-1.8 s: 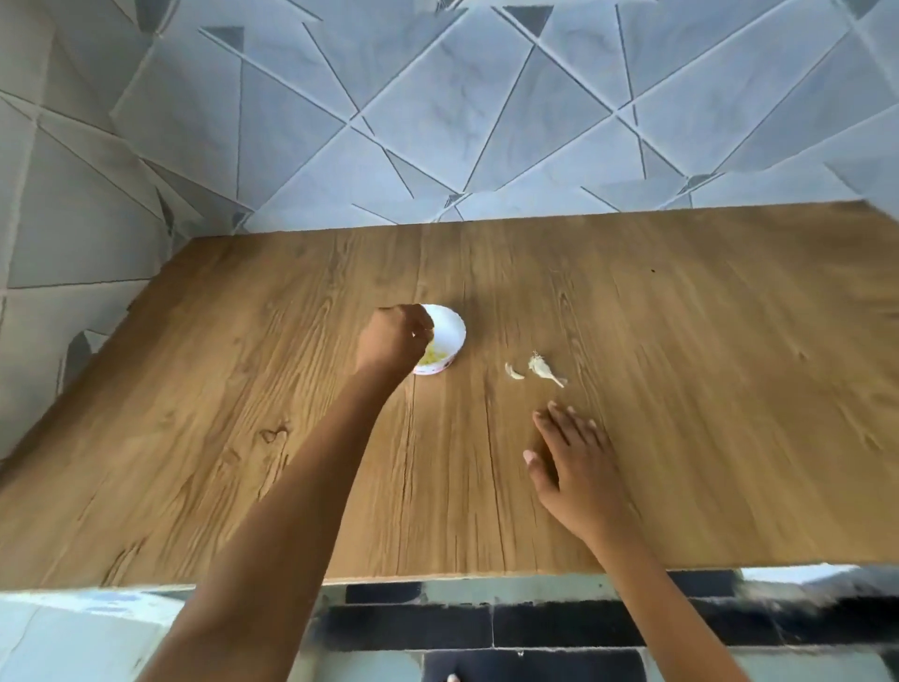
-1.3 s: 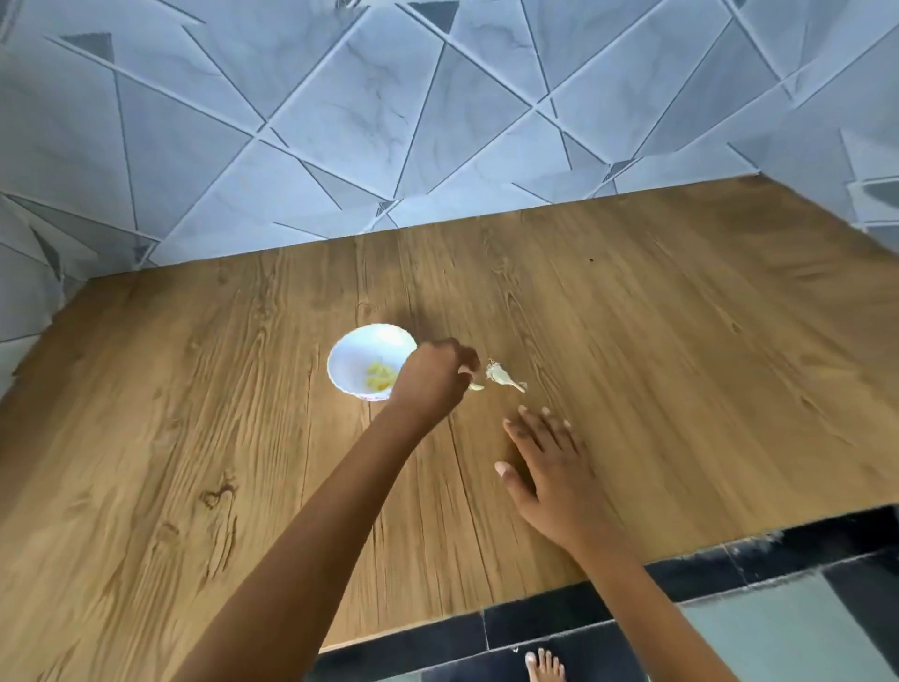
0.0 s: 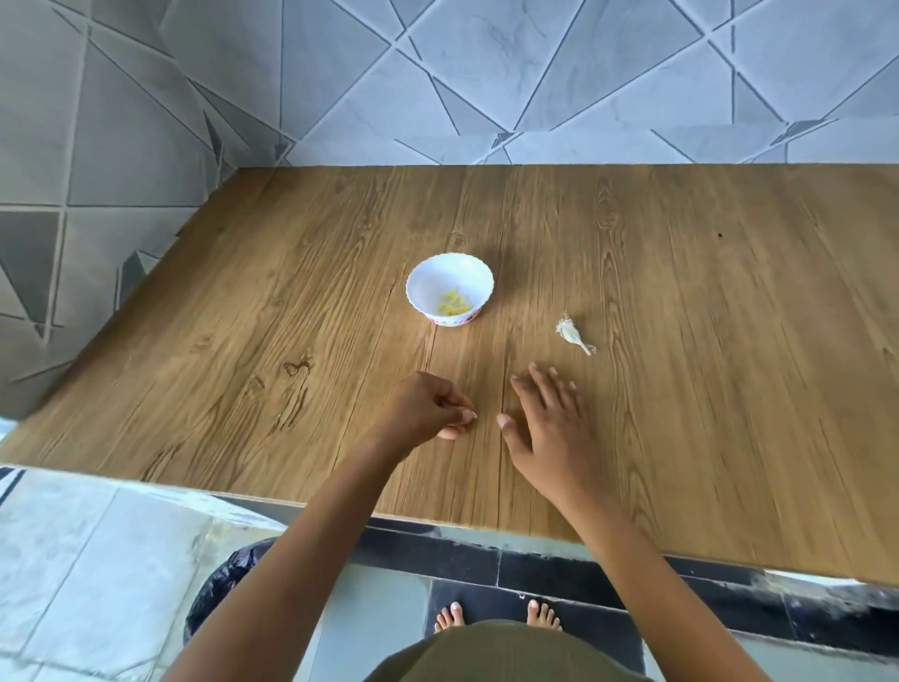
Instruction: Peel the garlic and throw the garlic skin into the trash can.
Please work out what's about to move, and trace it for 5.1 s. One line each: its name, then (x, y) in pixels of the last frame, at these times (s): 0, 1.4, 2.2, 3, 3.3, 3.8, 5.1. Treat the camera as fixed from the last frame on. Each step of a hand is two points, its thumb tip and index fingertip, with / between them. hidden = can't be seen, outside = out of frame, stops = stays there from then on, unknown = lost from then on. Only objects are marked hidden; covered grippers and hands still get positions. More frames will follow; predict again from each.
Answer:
small garlic clove: hidden (484, 400) (502, 401) (499, 390) (497, 394) (496, 391) (494, 376)
left hand: (467, 417)/(467, 414) (484, 403)/(484, 409) (467, 395)/(476, 395) (477, 382)/(488, 372) (490, 389)/(493, 389) (491, 397)/(487, 393) (485, 379)/(485, 380)
right hand: (504, 412)/(515, 381) (487, 397)/(495, 411) (501, 403)/(502, 408) (499, 395)/(496, 396) (500, 393)/(496, 392) (497, 395)/(492, 399) (497, 382)/(492, 365)

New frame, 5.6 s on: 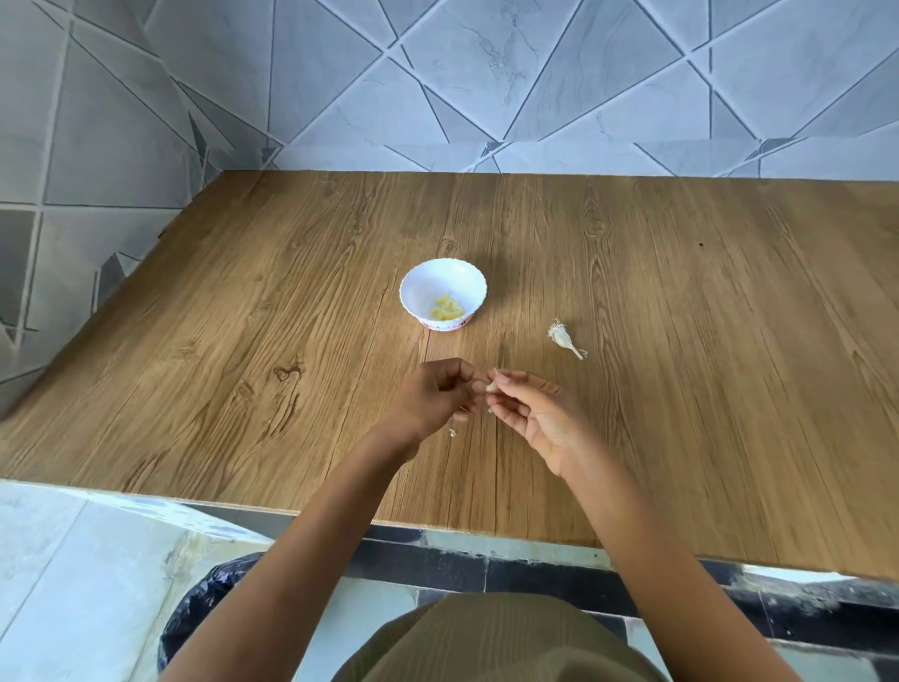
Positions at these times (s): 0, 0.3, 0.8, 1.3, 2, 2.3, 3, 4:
left hand: (481, 385)/(486, 390) (479, 383)/(483, 391) (472, 379)/(482, 386) (470, 383)/(476, 392) (472, 380)/(481, 391) (467, 377)/(478, 388) (480, 390)/(479, 388) (439, 393)/(461, 384)
right hand: (491, 378)/(487, 374) (490, 388)/(485, 367) (488, 393)/(490, 365) (480, 389)/(480, 373) (483, 395)/(486, 372) (486, 395)/(487, 371) (487, 403)/(495, 368) (499, 394)/(495, 379)

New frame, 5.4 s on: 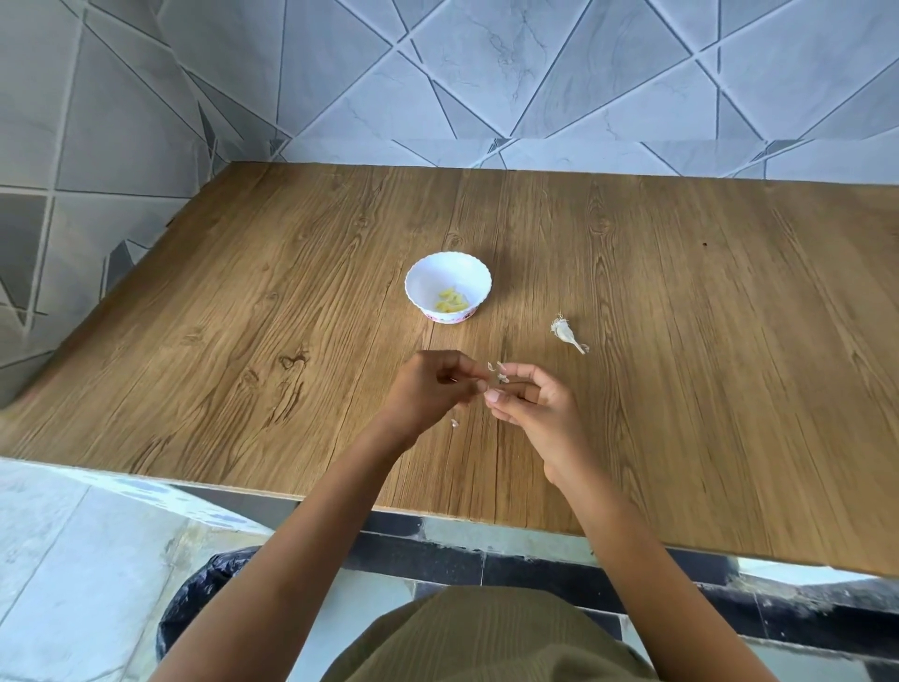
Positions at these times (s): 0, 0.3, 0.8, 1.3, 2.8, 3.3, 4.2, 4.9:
small garlic clove: (487, 389) (452, 380) (398, 366) stops
papery garlic skins: (485, 378) (485, 378) (485, 378) (467, 413) (556, 408) (568, 414) (512, 404) (155, 575)
left hand: (481, 386)/(484, 379) (422, 361)/(427, 360) (457, 358)/(485, 353) (443, 410)/(484, 407) (487, 371)/(506, 374) (487, 397)/(492, 398) (451, 371)/(466, 360) (139, 619)/(90, 598)
right hand: (486, 392)/(496, 368) (503, 394)/(503, 380) (526, 414)/(539, 386) (528, 408)/(542, 377) (556, 380)/(531, 372) (565, 385)/(539, 376) (518, 376)/(492, 372) (197, 508)/(161, 539)

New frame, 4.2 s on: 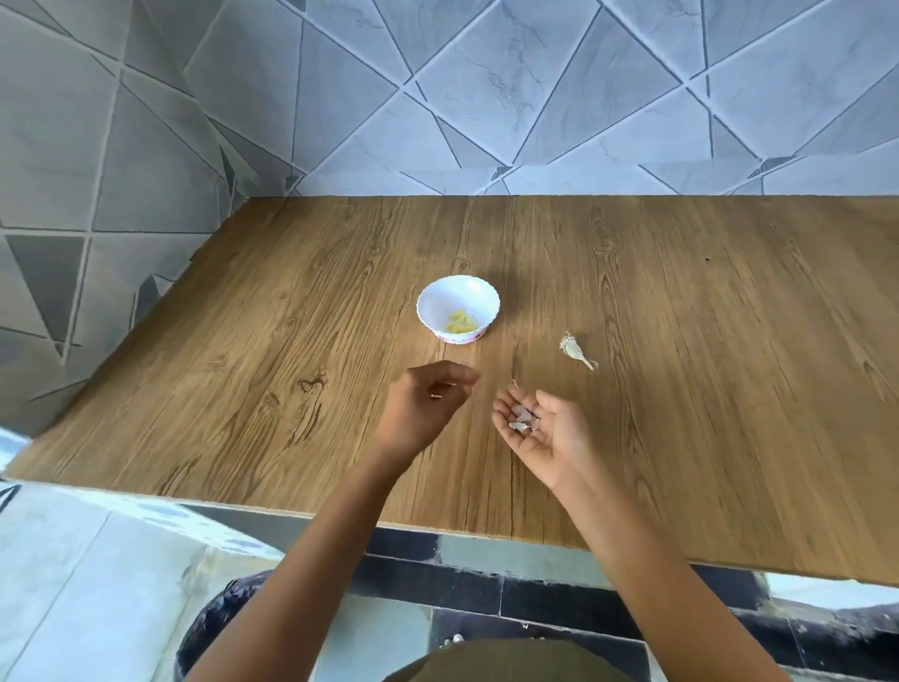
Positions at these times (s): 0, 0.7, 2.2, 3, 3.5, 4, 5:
papery garlic skins: (523, 419) (237, 558) hidden hidden hidden hidden hidden
left hand: (463, 389)/(477, 378) (167, 639)/(121, 619) (229, 640)/(236, 628) (177, 662)/(172, 659) (24, 679)/outside (288, 494)/(262, 455) (442, 308)/(454, 312)
right hand: (528, 393)/(502, 390) (222, 529)/(188, 560) (233, 607)/(235, 645) (212, 622)/(219, 604) (67, 625)/(78, 581) (379, 464)/(385, 419) (506, 409)/(529, 390)

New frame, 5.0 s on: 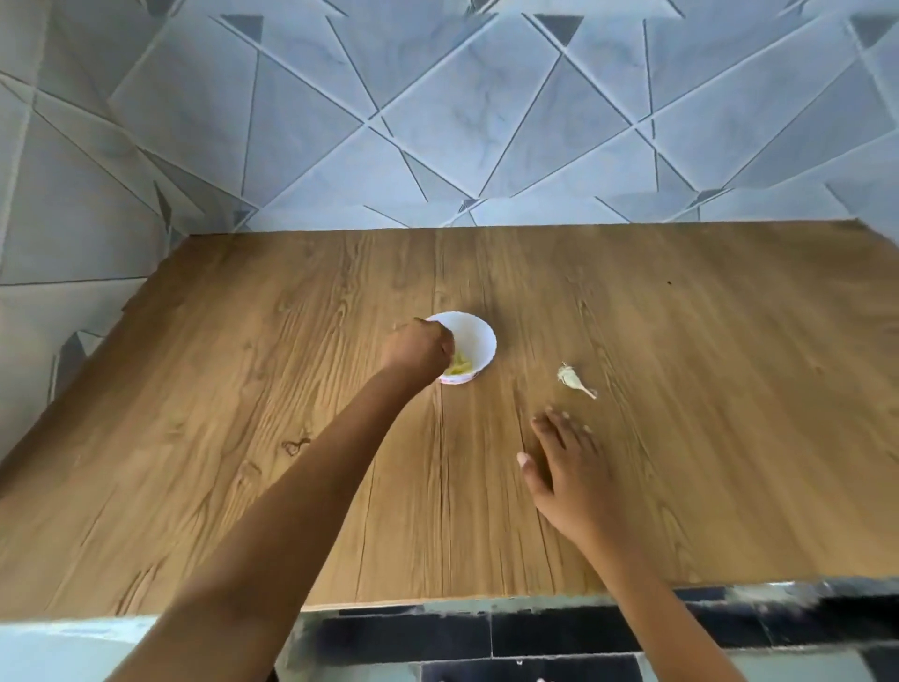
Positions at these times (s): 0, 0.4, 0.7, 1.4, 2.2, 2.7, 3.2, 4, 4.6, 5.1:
partial garlic bulb with stem: (572, 378) (572, 378) (575, 385) (587, 388) (584, 400) (577, 387) (584, 388) (580, 397) (578, 385) (564, 388)
small garlic clove: hidden hidden hidden hidden hidden hidden hidden hidden (561, 375) (535, 399)
left hand: (439, 348)/(450, 351) (486, 348)/(493, 352) (565, 388)/(581, 381) (593, 385)/(589, 381) (582, 392)/(583, 393) (571, 383)/(571, 385) (574, 384)/(582, 378) (578, 391)/(578, 399) (563, 380)/(561, 385) (535, 408)/(528, 404)
right hand: (523, 451)/(536, 426) (535, 446)/(537, 423) (590, 438)/(595, 407) (590, 377)/(580, 373) (583, 388)/(582, 382) (576, 393)/(569, 375) (582, 390)/(596, 350) (586, 391)/(573, 374) (589, 377)/(575, 367) (570, 369)/(574, 368)

